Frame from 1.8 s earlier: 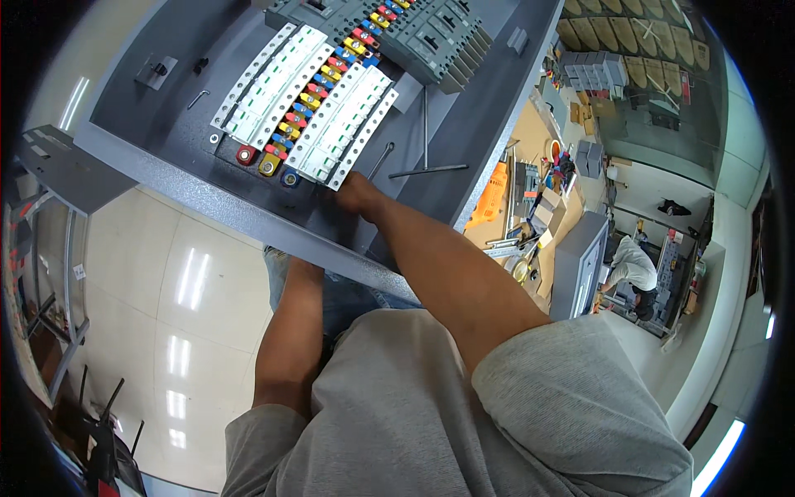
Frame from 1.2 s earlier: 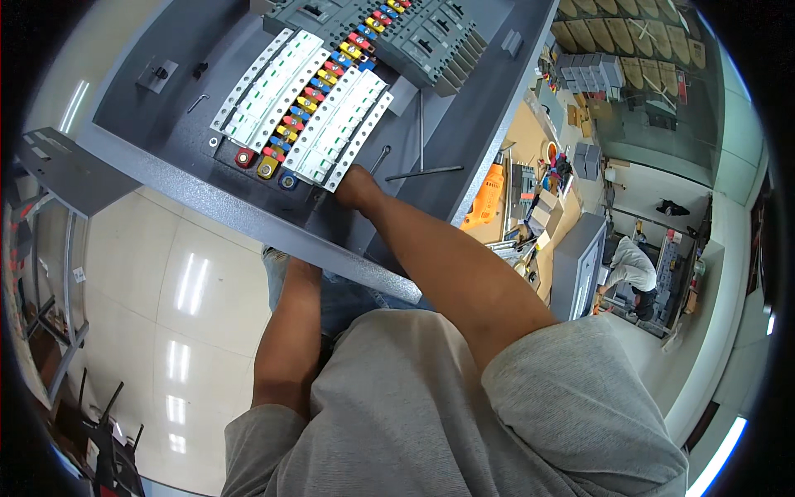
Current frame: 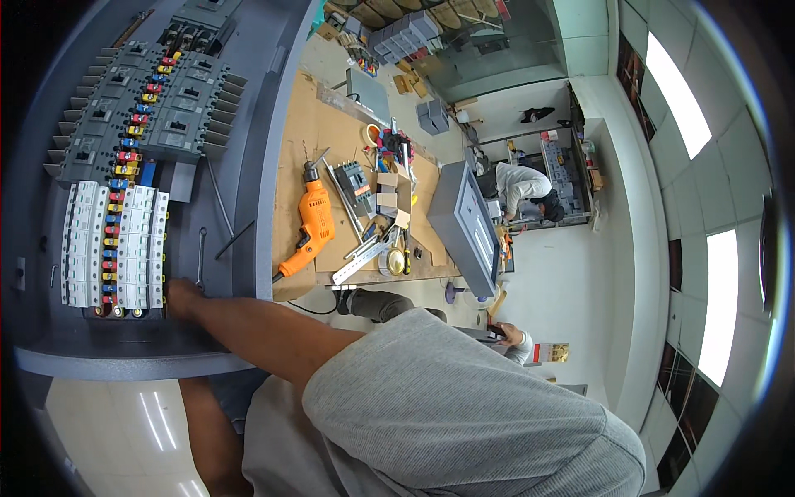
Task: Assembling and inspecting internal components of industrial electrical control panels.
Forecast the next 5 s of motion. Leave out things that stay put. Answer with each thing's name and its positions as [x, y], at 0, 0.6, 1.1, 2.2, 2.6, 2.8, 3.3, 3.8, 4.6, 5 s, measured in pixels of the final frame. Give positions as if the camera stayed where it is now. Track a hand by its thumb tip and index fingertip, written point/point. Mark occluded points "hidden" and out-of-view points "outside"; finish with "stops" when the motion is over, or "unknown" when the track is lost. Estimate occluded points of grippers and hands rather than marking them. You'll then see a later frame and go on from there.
right hand: [164, 301]/[166, 293] [180, 298]/[180, 295] [189, 292]/[190, 290] [181, 315]/[179, 307] [189, 326]/[195, 320] [193, 330]/[196, 322] [181, 304]/[185, 300] [178, 303]/[181, 300] [189, 293]/[191, 289] [200, 229]/[215, 209]

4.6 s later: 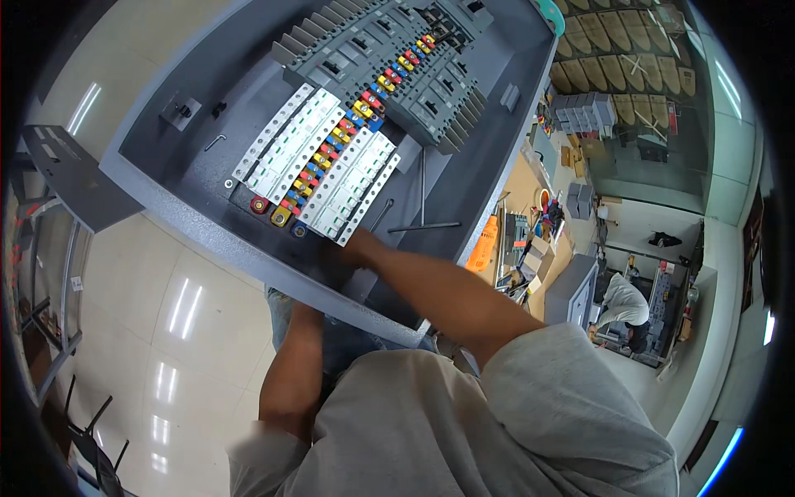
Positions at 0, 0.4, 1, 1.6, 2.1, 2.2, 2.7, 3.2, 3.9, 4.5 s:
T-handle socket wrench: [422, 196] [422, 196] [421, 185] [420, 174] [469, 178] [489, 222] [416, 267] [384, 267] [371, 274] [351, 283]
small combination wrench: [381, 216] [389, 226] [411, 254] [244, 355] [274, 327] [274, 318] hidden hidden hidden hidden
left hand: [292, 253]/[302, 238] [275, 260]/[286, 249] [344, 317]/[315, 262] [248, 359]/[231, 325] [231, 317]/[270, 298] [235, 302]/[272, 289] [286, 255]/[307, 258] [287, 257]/[308, 258] [284, 248]/[305, 245] [284, 246]/[302, 241]
right hand: [336, 243]/[337, 241] [374, 197]/[395, 189] [436, 235]/[434, 222] [416, 230]/[410, 222] [490, 200]/[492, 181] [526, 215]/[529, 197] [462, 282]/[443, 274] [427, 287]/[404, 280] [413, 298]/[401, 286] [385, 301]/[380, 291]

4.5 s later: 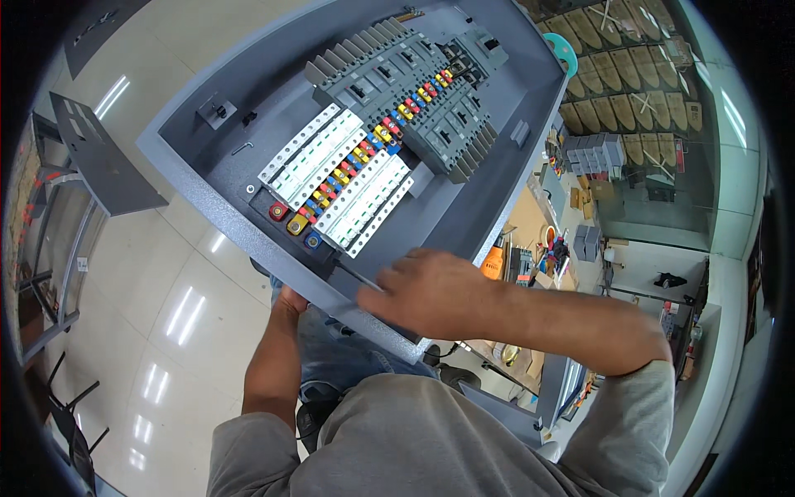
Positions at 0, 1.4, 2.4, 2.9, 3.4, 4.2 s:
T-handle socket wrench: [366, 281] [372, 294] [353, 301] [357, 286] [358, 274] [485, 304]
small combination wrench: hidden [322, 301] hidden hidden hidden [248, 300]
left hand: [300, 259]/[317, 257] [306, 250]/[323, 253] [306, 252]/[318, 249] [302, 263]/[316, 260] [297, 274]/[310, 274] [239, 289]/[249, 297]
right hand: [395, 307]/[391, 297] [391, 314]/[401, 292] [370, 314]/[355, 294] [364, 305]/[364, 277] [363, 294]/[372, 267] [505, 315]/[513, 310]

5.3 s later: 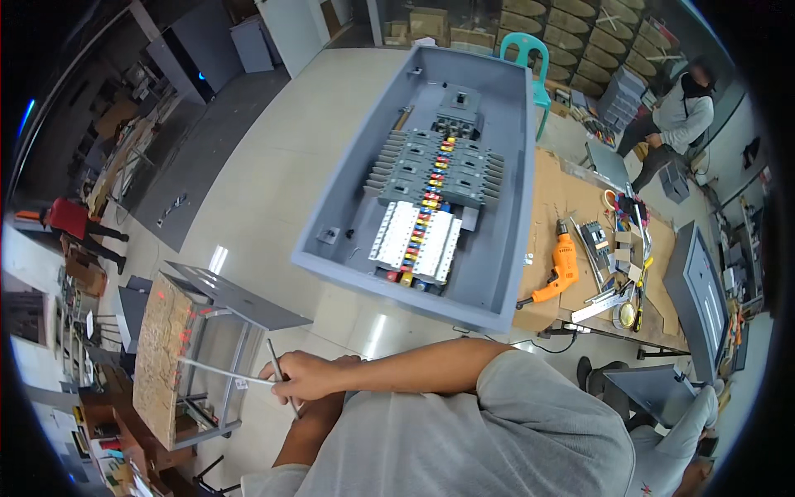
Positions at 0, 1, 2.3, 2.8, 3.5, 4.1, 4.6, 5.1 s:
T-handle socket wrench: [242, 376] [203, 264] [331, 127] [406, 97] [459, 214] [440, 161] stops
small combination wrench: hidden hidden hidden [238, 218] [309, 108] [378, 68] [434, 174] [433, 157]
left hand: [358, 369]/[352, 364] [284, 355]/[287, 351] [245, 223]/[246, 228] [240, 211]/[241, 216] [307, 109]/[309, 113] [375, 55]/[389, 67] [380, 66]/[389, 66] [398, 74]/[406, 72]
right hand: [276, 389]/[266, 386] [232, 271]/[225, 268] [303, 143]/[315, 142] [366, 113]/[381, 115] [453, 227]/[443, 232] [367, 74]/[365, 81] [428, 174]/[435, 179] [424, 155]/[431, 164]

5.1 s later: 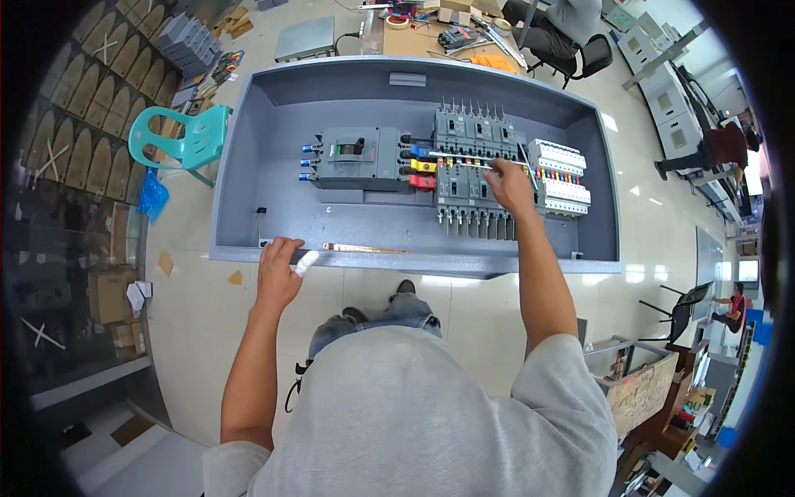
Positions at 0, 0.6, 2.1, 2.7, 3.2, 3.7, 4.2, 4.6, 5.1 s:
small combination wrench: [479, 165] hidden hidden hidden hidden hidden [500, 185] [500, 185] hidden
gray electrical panel with breakers: [417, 168] [418, 166] [416, 168] [417, 172] [415, 168] [417, 181] [407, 208] stops
left hand: [307, 257]/[298, 244] [314, 257]/[305, 239] [316, 263]/[309, 261] [314, 258]/[300, 261] [319, 266]/[304, 258] [252, 303]/[250, 296] [243, 271]/[234, 275] [250, 268]/[240, 271] [269, 278]/[260, 280]
right hand: [484, 175]/[489, 167] [430, 267]/[445, 244] [437, 281]/[456, 258] [431, 284]/[451, 265] [435, 281]/[453, 261] [434, 284]/[451, 265] [456, 299]/[451, 286] [462, 305]/[455, 293] [453, 293]/[472, 287]

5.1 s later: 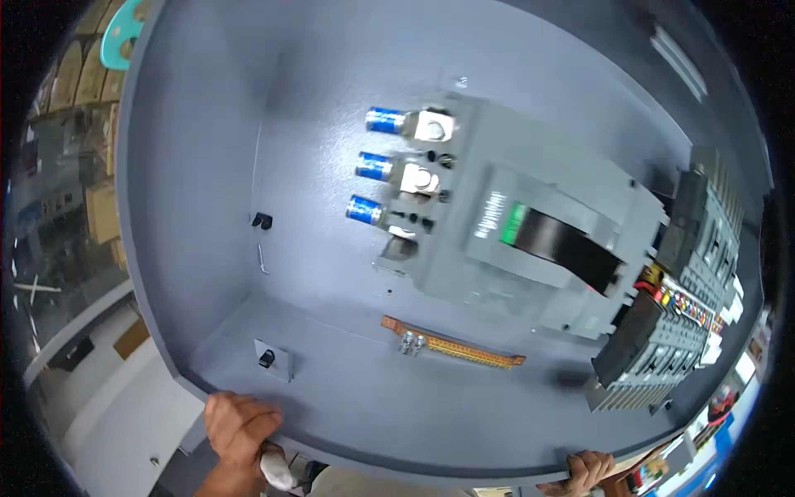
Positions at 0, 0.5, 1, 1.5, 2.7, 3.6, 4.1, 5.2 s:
left hand: [291, 435]/[273, 419] [279, 444]/[265, 435] [296, 402]/[275, 380] unknown
right hand: [552, 477]/[572, 461] [547, 473]/[576, 463] [513, 458]/[549, 447] [521, 448]/[557, 441] [266, 418]/[285, 398] [76, 203]/[85, 171] outside outside

